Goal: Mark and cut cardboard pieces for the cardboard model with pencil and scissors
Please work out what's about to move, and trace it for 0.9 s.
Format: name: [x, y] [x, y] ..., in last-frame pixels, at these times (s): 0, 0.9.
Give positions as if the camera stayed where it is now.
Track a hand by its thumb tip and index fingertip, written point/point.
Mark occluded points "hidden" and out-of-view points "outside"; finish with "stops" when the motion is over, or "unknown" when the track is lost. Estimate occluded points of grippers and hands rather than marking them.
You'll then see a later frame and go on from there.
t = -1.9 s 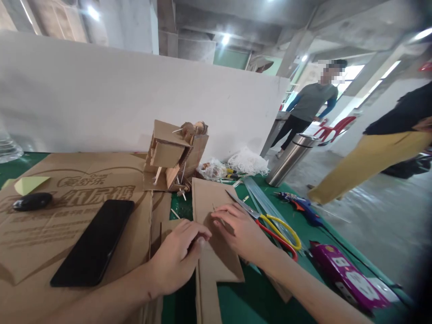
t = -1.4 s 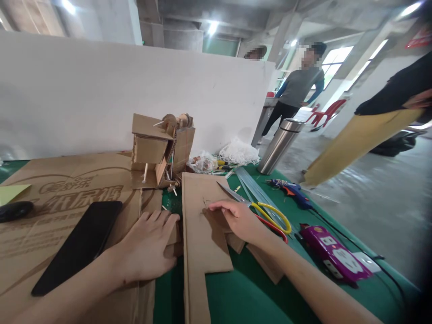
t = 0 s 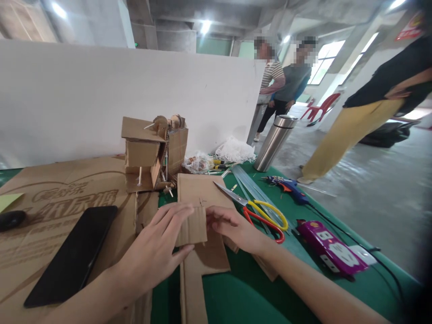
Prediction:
right hand: [210, 224]/[199, 224] [206, 234]/[212, 241]

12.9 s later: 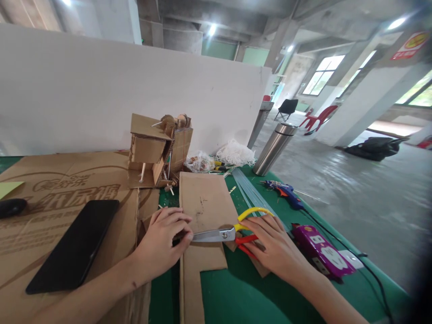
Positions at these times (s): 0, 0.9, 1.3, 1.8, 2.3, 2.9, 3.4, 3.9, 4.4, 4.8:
scissors with red and yellow handles: [233, 234] [243, 225] stops
small rectangular cardboard piece: hidden hidden hidden hidden hidden hidden [148, 224] [148, 224] [148, 224] [158, 225]
left hand: [189, 232]/[191, 238] [191, 240]/[192, 246] [195, 247]/[194, 251] [199, 259]/[199, 261] [200, 257]/[198, 260] [196, 251]/[192, 258] [206, 264]/[194, 253] [196, 248]/[194, 249] [192, 245]/[194, 246] [177, 256]/[190, 220]
right hand: [246, 236]/[237, 224] [224, 277]/[219, 281] [230, 283]/[218, 282] [211, 257]/[210, 266] [205, 258]/[203, 263] [202, 264]/[201, 274] [205, 224]/[213, 239] [193, 153]/[195, 149] [191, 155]/[192, 152] [197, 159]/[198, 158]

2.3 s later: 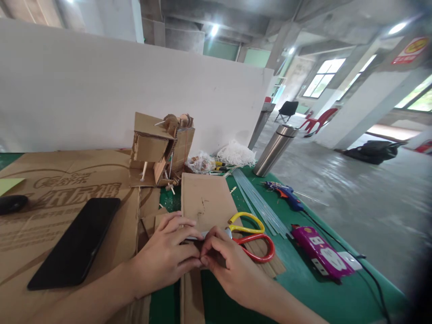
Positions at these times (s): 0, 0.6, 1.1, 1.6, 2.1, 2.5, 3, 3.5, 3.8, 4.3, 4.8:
small rectangular cardboard piece: hidden hidden [149, 222] [149, 222] [149, 222] [160, 223] [172, 225] [196, 233] stops
left hand: [201, 257]/[199, 259] [198, 250]/[193, 257] [208, 263]/[196, 252] [197, 247]/[196, 248] [194, 244]/[195, 246] [178, 255]/[191, 219] [167, 239]/[178, 211] [188, 255]/[202, 211] [189, 257]/[203, 213] [188, 257]/[204, 213] [190, 248]/[203, 210]
right hand: [206, 257]/[204, 262] [203, 263]/[202, 273] [207, 224]/[214, 239] [195, 152]/[196, 149] [192, 155]/[193, 151] [198, 159]/[199, 158] [206, 223]/[204, 225] [204, 235]/[210, 241] [211, 225]/[214, 246] [211, 240]/[213, 244] [217, 245]/[206, 251]

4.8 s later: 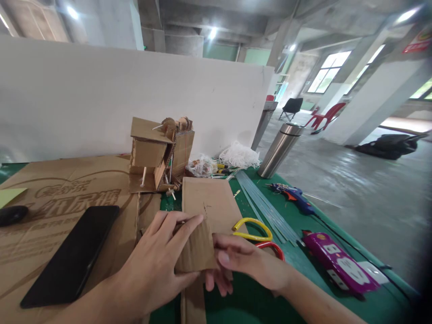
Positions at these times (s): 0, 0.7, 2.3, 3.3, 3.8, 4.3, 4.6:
scissors with red and yellow handles: [249, 236] [249, 236] hidden hidden hidden [259, 269] [250, 229]
small rectangular cardboard piece: [197, 246] [200, 253] [195, 282] [195, 279] [196, 279] [181, 304] [162, 304]
left hand: [189, 260]/[202, 219] [196, 274]/[212, 237] [196, 254]/[195, 269] [197, 248]/[198, 261] [198, 249]/[195, 267] [179, 306]/[176, 317] [184, 276]/[173, 293]
right hand: [217, 260]/[206, 265] [230, 293]/[211, 279] unknown

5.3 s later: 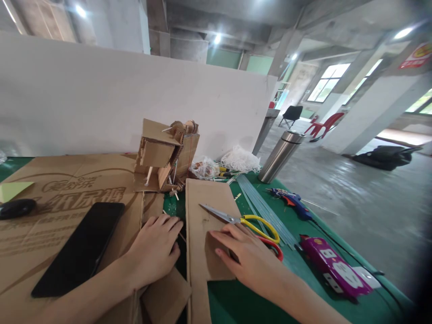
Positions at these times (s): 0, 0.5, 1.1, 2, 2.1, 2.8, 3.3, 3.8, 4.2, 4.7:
scissors with red and yellow handles: [243, 224] [243, 224] [243, 224] [238, 227] [238, 226] [238, 226] [238, 226] [238, 226] [245, 219] [253, 214]
small rectangular cardboard piece: [167, 296] [167, 296] [167, 296] [167, 296] [167, 296] [167, 296] [167, 296] [170, 294] [190, 274] [194, 267]
left hand: [174, 241]/[184, 227] [169, 239]/[182, 224] [170, 238]/[183, 223] [170, 238]/[182, 223] [170, 238]/[182, 224] [171, 238]/[181, 223] [179, 234]/[182, 236] [189, 239]/[170, 264] [196, 235]/[179, 248] [193, 231]/[182, 246]
right hand: [221, 247]/[211, 235] [222, 240]/[214, 229] [223, 241]/[214, 230] [231, 213]/[228, 220] [226, 188]/[222, 193] [198, 161]/[199, 158] [207, 171]/[208, 166] [223, 229]/[219, 220] [236, 217]/[230, 212] [239, 211]/[240, 212]

